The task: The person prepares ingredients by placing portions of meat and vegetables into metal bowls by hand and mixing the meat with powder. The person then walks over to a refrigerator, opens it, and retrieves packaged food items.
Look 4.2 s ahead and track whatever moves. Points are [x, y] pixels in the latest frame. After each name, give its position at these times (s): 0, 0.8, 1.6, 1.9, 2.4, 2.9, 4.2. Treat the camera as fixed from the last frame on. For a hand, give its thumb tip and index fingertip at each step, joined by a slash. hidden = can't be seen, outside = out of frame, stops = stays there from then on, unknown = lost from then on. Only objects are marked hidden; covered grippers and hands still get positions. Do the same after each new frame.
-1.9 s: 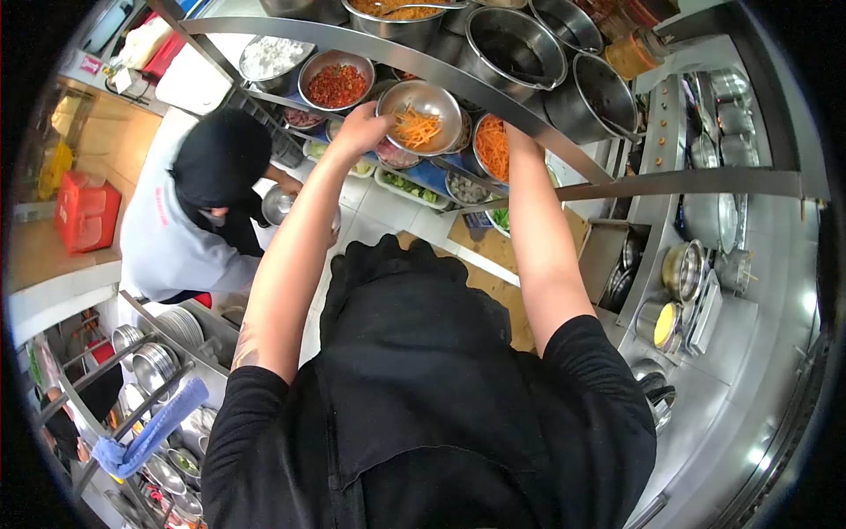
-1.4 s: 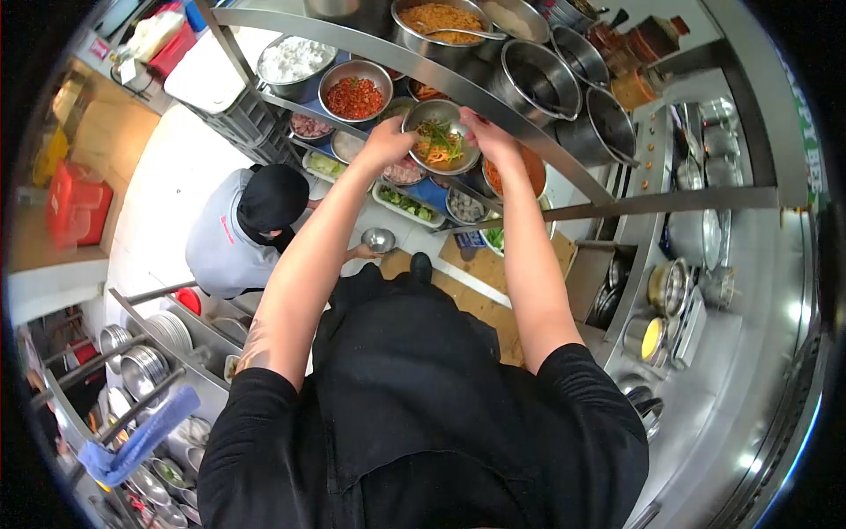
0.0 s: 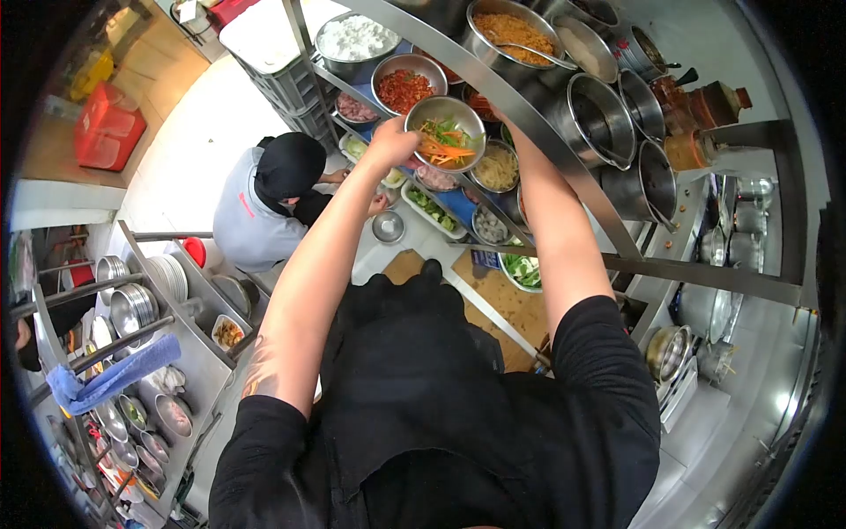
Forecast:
metal bowl of carrot and pepper strips: [444, 135] [445, 140] [446, 174] [424, 159] [453, 183] [446, 177] [421, 183]
handful of green pepper strips: [448, 132] [445, 136] [450, 169] [424, 158] [453, 182] [450, 174] [426, 176]
left hand: [419, 135]/[423, 126] [423, 140]/[429, 133] [417, 170]/[427, 157] [394, 165]/[404, 150] [424, 186]/[432, 167] [418, 181]/[427, 162] [392, 189]/[399, 172]
right hand: [481, 93]/[483, 93] [462, 124]/[462, 120] [470, 185]/[477, 173] [567, 22]/[571, 24] outside outside outside

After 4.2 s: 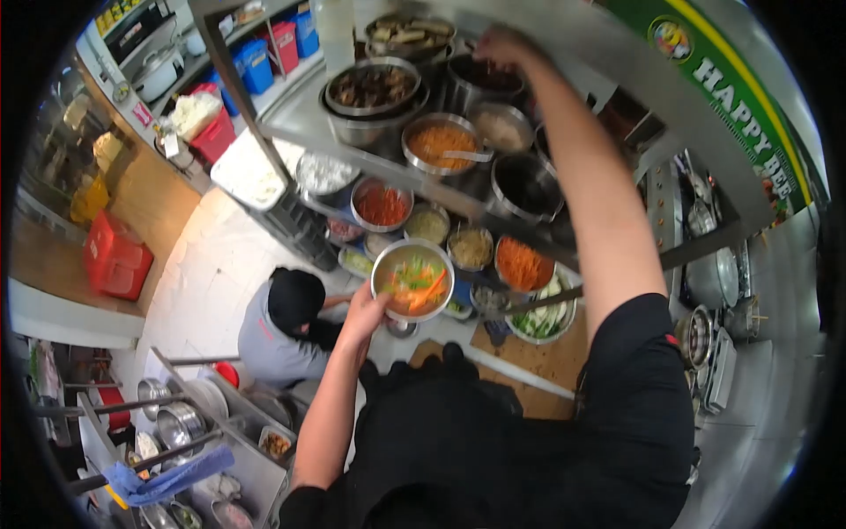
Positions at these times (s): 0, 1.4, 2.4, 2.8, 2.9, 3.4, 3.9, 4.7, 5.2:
metal bowl of carrot and pepper strips: [412, 280] [492, 458] [289, 486] [241, 487] [241, 487] [241, 487] [241, 487] [241, 487] [246, 474]
handful of green pepper strips: [415, 274] [483, 440] [288, 472] [246, 476] [246, 476] [246, 476] [246, 476] hidden hidden
left hand: [390, 293]/[392, 277] [459, 442]/[462, 443] [295, 503]/[290, 494] [274, 503]/[274, 495] [288, 508]/[286, 502] [300, 505]/[304, 504] [283, 506]/[281, 503] [273, 510]/[289, 509] [264, 503]/[275, 498]
right hand: [471, 61]/[479, 59] [511, 437]/[504, 429] [350, 491]/[342, 482] [352, 471]/[345, 462] [343, 462]/[336, 455] [313, 461]/[309, 456] [265, 455]/[262, 447] [223, 362]/[226, 357] [188, 367]/[190, 366]

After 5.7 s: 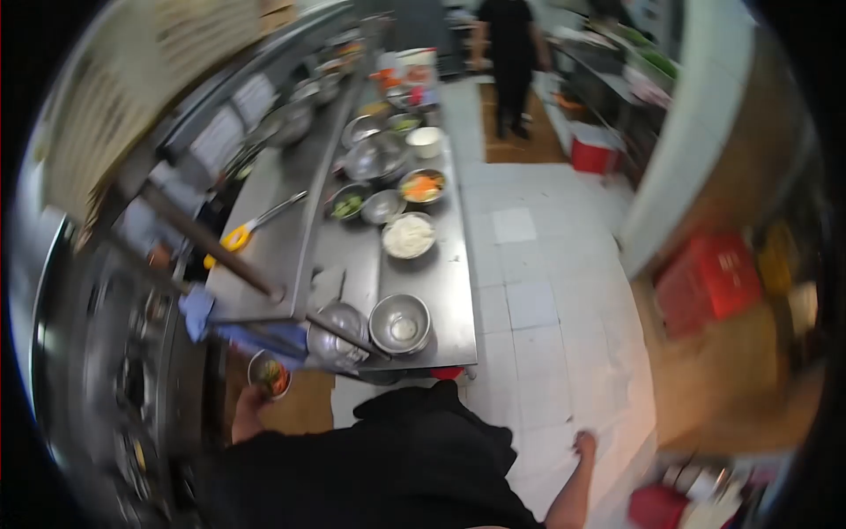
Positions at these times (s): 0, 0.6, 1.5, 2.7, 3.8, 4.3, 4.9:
metal bowl of carrot and pepper strips: [270, 374] [425, 393] [449, 302] [487, 242] [432, 251] [429, 268] [426, 270]
white square plate: hidden hidden hidden hidden [489, 191] [458, 274] [453, 274]
handful of green pepper strips: hidden hidden [442, 317] [490, 262] [427, 260] [427, 282] [432, 282]
left hand: [259, 385]/[269, 383] [418, 398]/[420, 401] [463, 318]/[466, 320] [505, 240]/[505, 246] [433, 262]/[434, 262] [432, 275]/[438, 283] [356, 331]/[351, 339]
right hand: [575, 432]/[575, 438] [522, 304]/[515, 294] [499, 229]/[501, 232] [439, 171]/[430, 177] [496, 177]/[494, 182] [449, 258]/[448, 263] [494, 190]/[492, 196]

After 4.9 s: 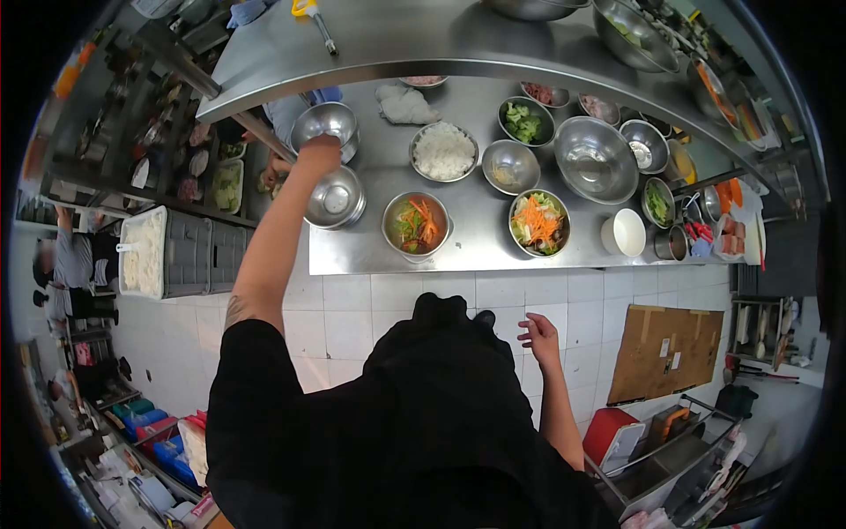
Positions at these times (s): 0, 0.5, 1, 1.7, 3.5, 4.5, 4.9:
empty metal bowl: [324, 128] [323, 130] [309, 109] [571, 309] [763, 236] stops
left hand: [334, 153]/[329, 149] [333, 160]/[336, 154] [301, 113]/[297, 117] [537, 333]/[555, 333] [785, 230]/[782, 218] [778, 212]/[774, 213] [760, 202]/[759, 203]
right hand: [529, 321]/[525, 315] [503, 309]/[500, 302] [504, 318]/[501, 312] [557, 334]/[560, 322] [730, 373]/[728, 374] [764, 238]/[762, 236] [788, 145]/[792, 143]

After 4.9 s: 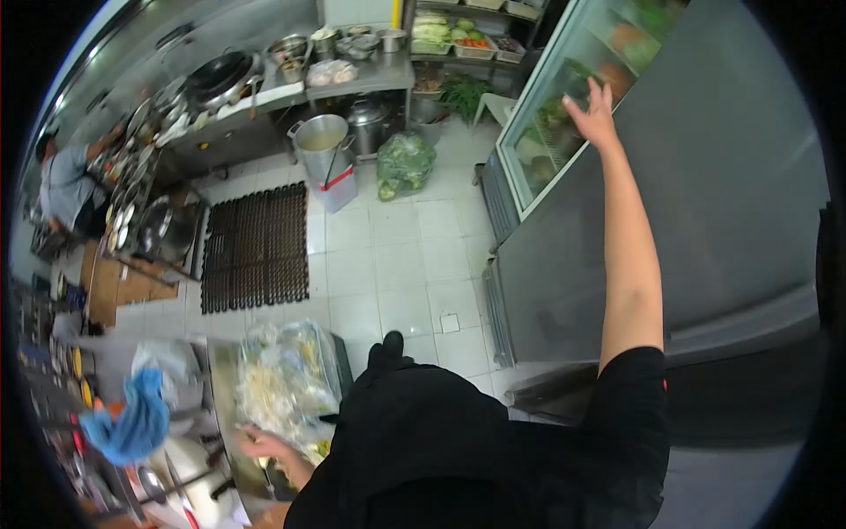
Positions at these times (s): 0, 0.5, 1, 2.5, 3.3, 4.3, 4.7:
glass refrigerator door: [582, 93] [592, 94] [589, 64] [476, 36] [501, 19] stops
left hand: [240, 427]/[230, 429] [321, 228]/[318, 218] [322, 246]/[314, 250] [426, 24]/[417, 28] [489, 11]/[488, 8] [593, 68]/[598, 64] [567, 77]/[571, 73]
right hand: [567, 103]/[594, 82] [643, 80]/[658, 94] [619, 71]/[627, 71] [643, 102]/[658, 107] [610, 93]/[613, 92] [610, 91]/[611, 89] [603, 94]/[600, 91]

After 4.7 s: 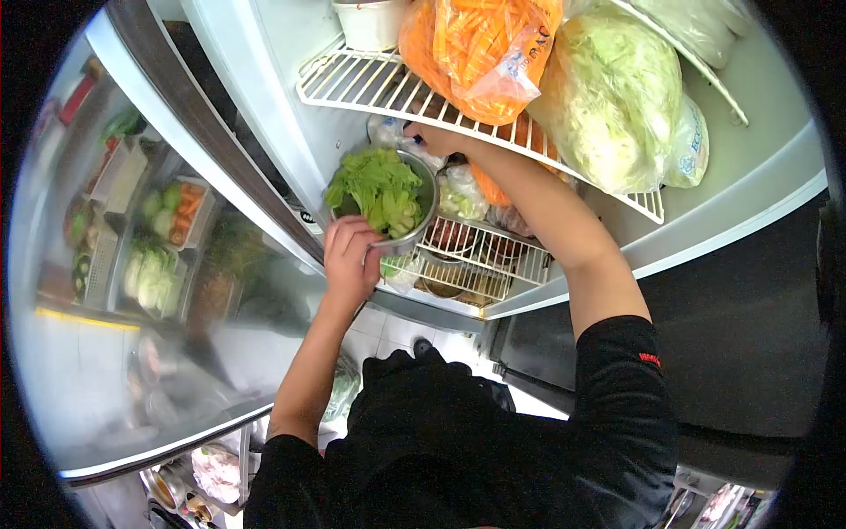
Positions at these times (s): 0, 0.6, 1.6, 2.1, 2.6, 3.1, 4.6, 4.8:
white tube-shaped food package: hidden hidden hidden [506, 164] [440, 379] [444, 446] [499, 501] [522, 492]
left hand: [379, 247]/[377, 238] [373, 253]/[373, 244] [368, 243]/[368, 235] [374, 234]/[371, 217] [342, 382]/[336, 383] [318, 445]/[314, 445] [353, 459]/[350, 457] [364, 450]/[360, 447]
right hand: [424, 141]/[408, 136] [417, 133]/[411, 121] [420, 123]/[417, 103] [521, 171]/[525, 160] [480, 384]/[468, 379] [438, 440]/[453, 435] [491, 509]/[494, 510] [504, 502]/[510, 499]

